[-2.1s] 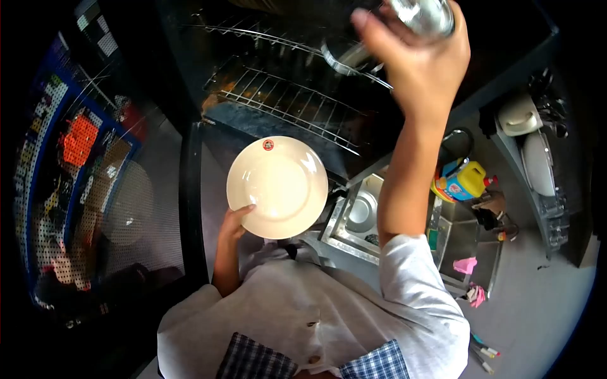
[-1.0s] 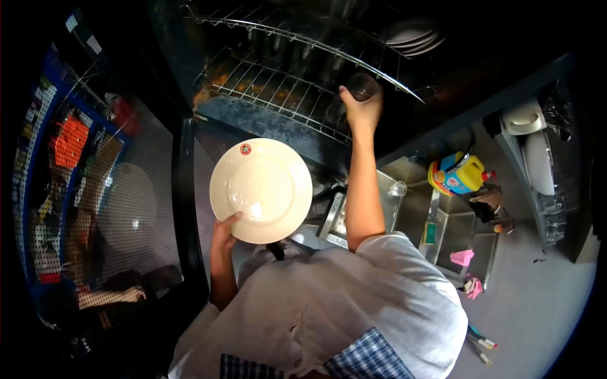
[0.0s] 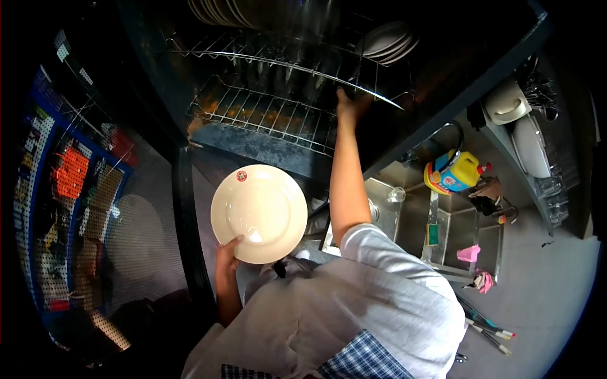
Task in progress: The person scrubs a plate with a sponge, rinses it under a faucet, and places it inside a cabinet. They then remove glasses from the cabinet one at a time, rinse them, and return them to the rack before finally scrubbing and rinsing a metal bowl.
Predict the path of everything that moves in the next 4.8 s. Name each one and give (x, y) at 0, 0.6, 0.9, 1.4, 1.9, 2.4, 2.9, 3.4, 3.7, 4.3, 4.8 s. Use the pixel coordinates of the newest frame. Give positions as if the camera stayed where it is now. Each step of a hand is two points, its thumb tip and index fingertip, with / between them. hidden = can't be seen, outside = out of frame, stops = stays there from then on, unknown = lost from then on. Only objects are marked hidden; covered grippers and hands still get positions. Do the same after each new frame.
short clear glass: (358, 95) (354, 96) (345, 109) (343, 113) (341, 118) (339, 123) stops
tall clear glass: (303, 25) (303, 25) (303, 25) (303, 25) (303, 25) outside outside outside outside outside outside
right hand: (337, 90)/(365, 85) (334, 93)/(363, 88) (326, 108)/(354, 101) (324, 79)/(336, 71) outside outside (273, 3)/outside (274, 30)/(289, 17) (275, 27)/(288, 16) (274, 24)/(286, 15) outside

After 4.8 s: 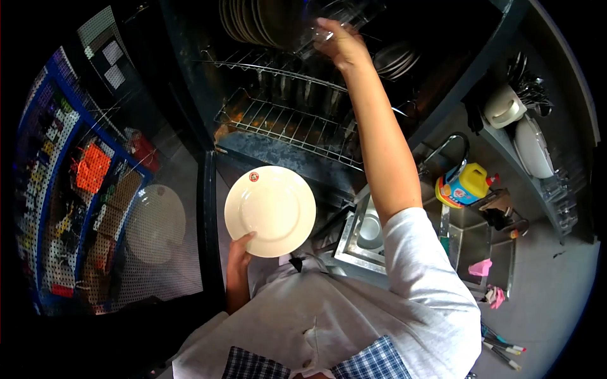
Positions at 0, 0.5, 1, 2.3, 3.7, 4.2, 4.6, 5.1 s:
cream plate with red logo: (270, 211) (269, 200) (264, 216) (247, 191) (257, 192) (270, 191) (266, 191) (266, 186)
tall clear glass: (338, 24) (324, 57) (263, 134) (248, 79) (240, 87) stops
tall clear glass: (339, 8) (339, 8) (339, 8) (339, 8) (339, 8) (336, 18) (333, 18) (329, 28)
left hand: (253, 234)/(251, 223) (248, 224)/(242, 209) (249, 238)/(239, 223) (236, 214)/(228, 204) (241, 214)/(234, 201) (251, 213)/(248, 202) (250, 213)/(246, 201) (248, 208)/(243, 196)
right hand: (318, 21)/(325, 24) (329, 27)/(318, 31) (246, 145)/(235, 136) (244, 103)/(251, 90) (317, 43)/(320, 43) (321, 49)/(341, 21) (318, 49)/(332, 28) (316, 38)/(339, 19)

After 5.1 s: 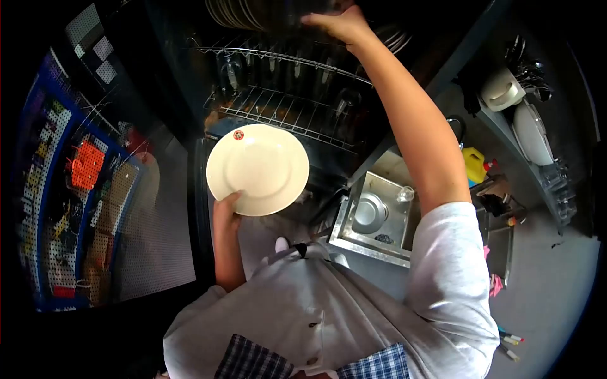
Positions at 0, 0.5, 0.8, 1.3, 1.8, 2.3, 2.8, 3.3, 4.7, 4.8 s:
cream plate with red logo: (258, 170) (248, 174) (239, 183) (235, 180) (237, 181) (235, 183) (236, 184) (249, 182) (247, 175) (247, 175)
tall clear glass: (318, 8) (245, 36) (226, 96) (242, 94) (253, 93) (265, 74) (263, 78) stops
tall clear glass: outside outside outside outside outside outside outside outside (340, 1) (341, 1)
left hand: (239, 193)/(235, 181) (231, 198)/(226, 186) (226, 209)/(220, 195) (224, 205)/(219, 193) (226, 204)/(218, 192) (224, 207)/(217, 196) (225, 208)/(218, 199) (235, 204)/(228, 192) (236, 200)/(230, 189) (235, 198)/(229, 188)
right hand: (304, 17)/outside (236, 87)/(253, 36) (227, 137)/(231, 99) (242, 128)/(247, 101) (256, 120)/(256, 102) (262, 105)/(270, 83) (257, 105)/(271, 81) (262, 105)/(276, 82) (322, 19)/(349, 9) (324, 18)/(345, 12)

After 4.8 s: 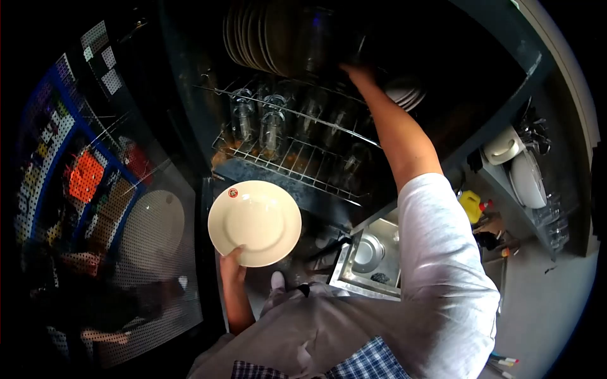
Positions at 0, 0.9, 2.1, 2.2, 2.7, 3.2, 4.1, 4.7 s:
cream plate with red logo: (254, 224) (273, 226) (264, 232) (265, 232) (262, 230) (260, 231) (261, 231) (265, 235)
tall clear glass: (356, 47) (326, 98) (295, 168) (300, 162) (310, 132) (302, 132) (306, 145) (306, 145)
left hand: (243, 247)/(236, 234) (254, 248)/(249, 233) (250, 254)/(240, 239) (249, 254)/(240, 239) (248, 251)/(239, 237) (248, 255)/(237, 240) (247, 256)/(239, 241) (250, 259)/(246, 247)
right hand: (337, 64)/(358, 57) (333, 90)/(344, 81) (290, 195)/(293, 171) (294, 187)/(298, 165) (298, 164)/(310, 141) (291, 160)/(313, 130) (311, 112)/(317, 108) (293, 76)/(310, 44)

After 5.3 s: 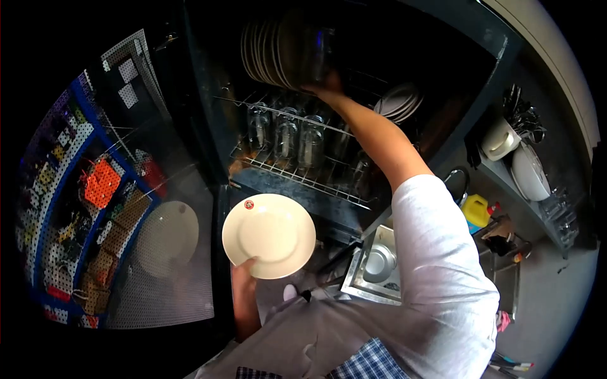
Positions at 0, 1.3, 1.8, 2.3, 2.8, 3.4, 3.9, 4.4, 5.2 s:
cream plate with red logo: (268, 236) (285, 219) (285, 221) (285, 228) (281, 230) stops
short clear glass: (363, 171) (363, 171) (363, 171) (363, 171) (363, 171) (363, 171) (363, 171) (363, 171) (372, 161)
tall clear glass: (319, 57) (320, 92) (303, 160) (311, 171) (320, 164) (335, 151) stops
left hand: (255, 258)/(249, 245) (266, 239)/(259, 224) (268, 240)/(261, 224) (267, 247)/(261, 233) (264, 250)/(258, 235) (261, 246)/(257, 234) stops
right hand: (302, 85)/(315, 64) (304, 110)/(309, 93) (287, 196)/(300, 164) (295, 199)/(310, 176) (304, 186)/(321, 169) (321, 176)/(343, 158) (325, 175)/(350, 157) (329, 179)/(352, 165) (354, 172)/(380, 167)

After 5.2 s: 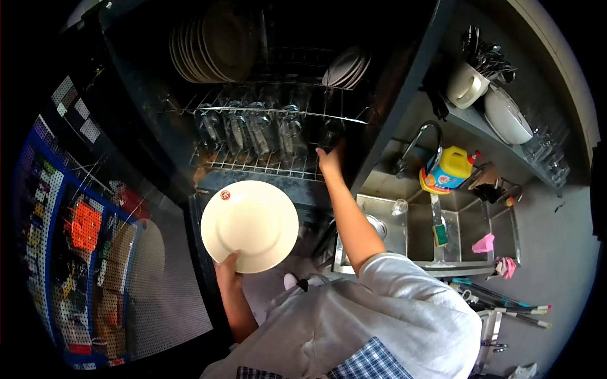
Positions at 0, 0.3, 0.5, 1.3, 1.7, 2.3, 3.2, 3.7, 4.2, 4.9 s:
cream plate with red logo: (249, 226) (250, 228) (250, 229) (248, 232) (244, 230) (240, 227) (260, 232) (263, 228) (266, 238) (261, 243)
short clear glass: (332, 135) (326, 127) (325, 125) hidden hidden hidden (333, 125) (326, 129) (290, 206) (256, 244)
tall clear glass: (260, 36) (260, 36) (260, 36) (260, 36) (261, 32) (263, 38) (252, 58) stops
left hand: (236, 252)/(229, 240) (238, 253)/(230, 240) (238, 255)/(227, 240) (239, 258)/(228, 245) (237, 256)/(225, 244) (233, 251)/(224, 241) (248, 256)/(241, 244) (250, 252)/(245, 244) (261, 262)/(253, 251) (258, 271)/(247, 258)
right hand: (316, 150)/(342, 139) (312, 136)/(341, 127) (312, 133)/(341, 124) (250, 39)/(266, 19) (250, 26)/(254, 25) (247, 42)/(256, 25) (321, 130)/(351, 124) (315, 132)/(341, 120) (279, 218)/(292, 190) (271, 253)/(270, 209)

